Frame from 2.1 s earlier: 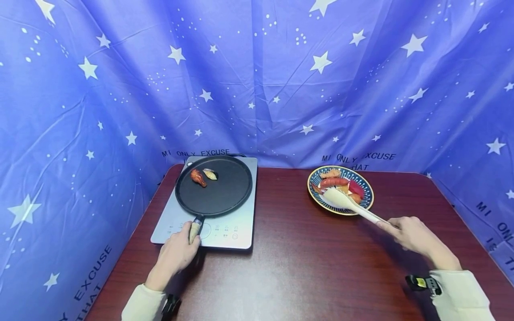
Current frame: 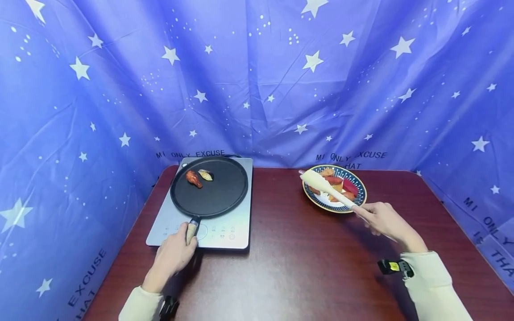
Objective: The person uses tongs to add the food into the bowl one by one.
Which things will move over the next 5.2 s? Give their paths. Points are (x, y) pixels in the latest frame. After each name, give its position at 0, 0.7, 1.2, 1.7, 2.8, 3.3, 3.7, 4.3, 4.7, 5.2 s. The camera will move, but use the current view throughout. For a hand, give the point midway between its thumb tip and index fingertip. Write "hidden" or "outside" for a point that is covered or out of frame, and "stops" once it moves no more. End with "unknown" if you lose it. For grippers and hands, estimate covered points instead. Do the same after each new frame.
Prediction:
cream kitchen tongs: (337, 195) (303, 187) (279, 186) (263, 185) (252, 187) (250, 185) (247, 182) (244, 181) (241, 180) (238, 179)
pink and white fish sushi: (308, 177) (271, 170) (247, 172) (232, 172) (224, 175) (223, 173) (221, 171) (218, 169) (216, 168) (214, 168)
right hand: (364, 217) (331, 207) (307, 204) (290, 202) (272, 198) (269, 195) (265, 192) (261, 190) (259, 188) (256, 187)

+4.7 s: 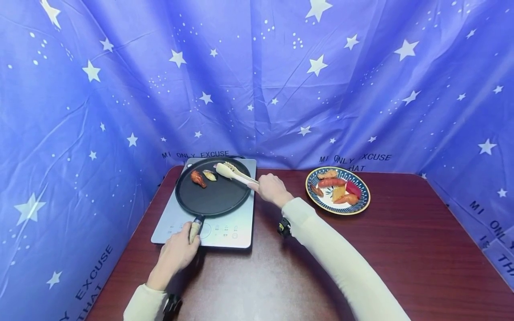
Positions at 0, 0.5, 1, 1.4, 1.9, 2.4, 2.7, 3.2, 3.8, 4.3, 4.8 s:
cream kitchen tongs: (244, 180) (241, 179) (240, 179) (240, 178) (248, 174) (268, 176) (278, 178) (299, 186) (317, 195) (335, 195) (340, 202)
right hand: (262, 189) (259, 188) (256, 187) (256, 187) (267, 187) (288, 190) (300, 193) (321, 203) (340, 212) (358, 214) (364, 219)

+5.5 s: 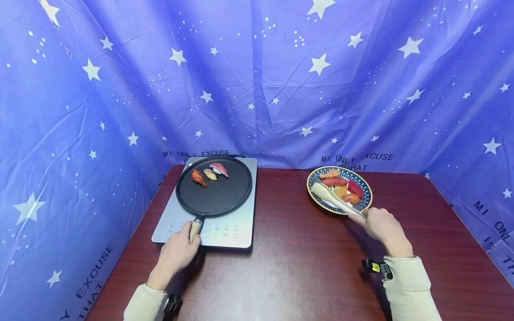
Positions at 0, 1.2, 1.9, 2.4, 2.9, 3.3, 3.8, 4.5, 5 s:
cream kitchen tongs: (341, 205) (344, 204) (345, 198) (344, 195) (333, 192) (316, 190) (295, 190) (266, 197) (256, 201)
right hand: (365, 222) (365, 222) (366, 217) (366, 215) (355, 209) (341, 208) (320, 208) (290, 211) (279, 214)

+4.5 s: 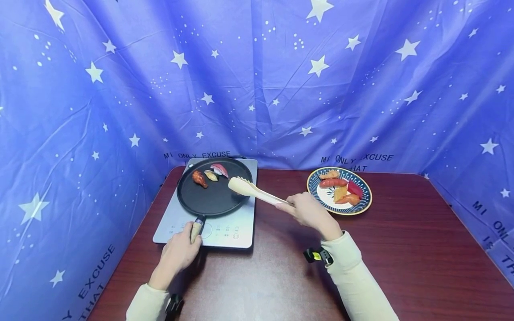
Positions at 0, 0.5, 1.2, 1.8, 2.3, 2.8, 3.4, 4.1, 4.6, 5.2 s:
cream kitchen tongs: (267, 197) (257, 201) (247, 204) (241, 205) (237, 204) (231, 203) (224, 200) (219, 198) (237, 189) (312, 183)
right hand: (291, 211) (280, 214) (269, 214) (262, 214) (257, 214) (251, 213) (242, 210) (238, 208) (263, 203) (334, 199)

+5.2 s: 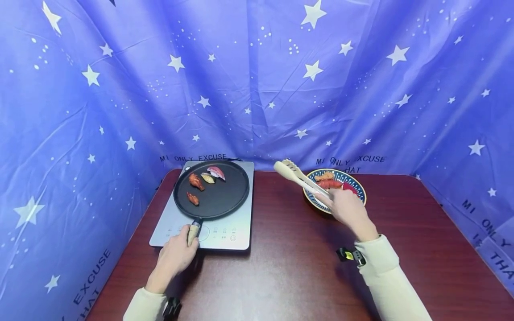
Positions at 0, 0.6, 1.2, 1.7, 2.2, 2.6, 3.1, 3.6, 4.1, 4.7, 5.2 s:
cream kitchen tongs: (308, 184) (348, 185) (360, 190) (361, 193) (360, 195) (356, 196) (357, 196) (357, 194) (353, 192) stops
red sausage: (330, 185) (330, 185) (330, 185) (330, 185) (324, 185) stops
right hand: (330, 200) (368, 202) (381, 206) (381, 208) (380, 210) (380, 211) (383, 209) (386, 209) (380, 206) (377, 203) (375, 205)

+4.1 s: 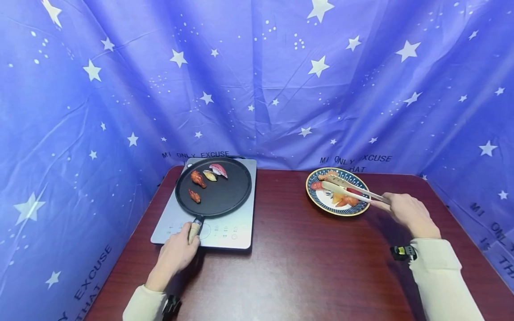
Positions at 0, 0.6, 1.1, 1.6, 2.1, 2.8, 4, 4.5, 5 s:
cream kitchen tongs: (357, 193) (355, 191) (354, 192) (350, 194) (348, 197) (349, 202) (348, 197) (332, 188) (308, 185)
red sausage: (324, 185) (325, 182) (325, 183) (324, 181) (323, 182) (319, 184) (317, 174) (300, 167) (276, 164)
right hand: (386, 207) (382, 204) (380, 206) (374, 205) (372, 211) (373, 217) (368, 212) (352, 205) (330, 201)

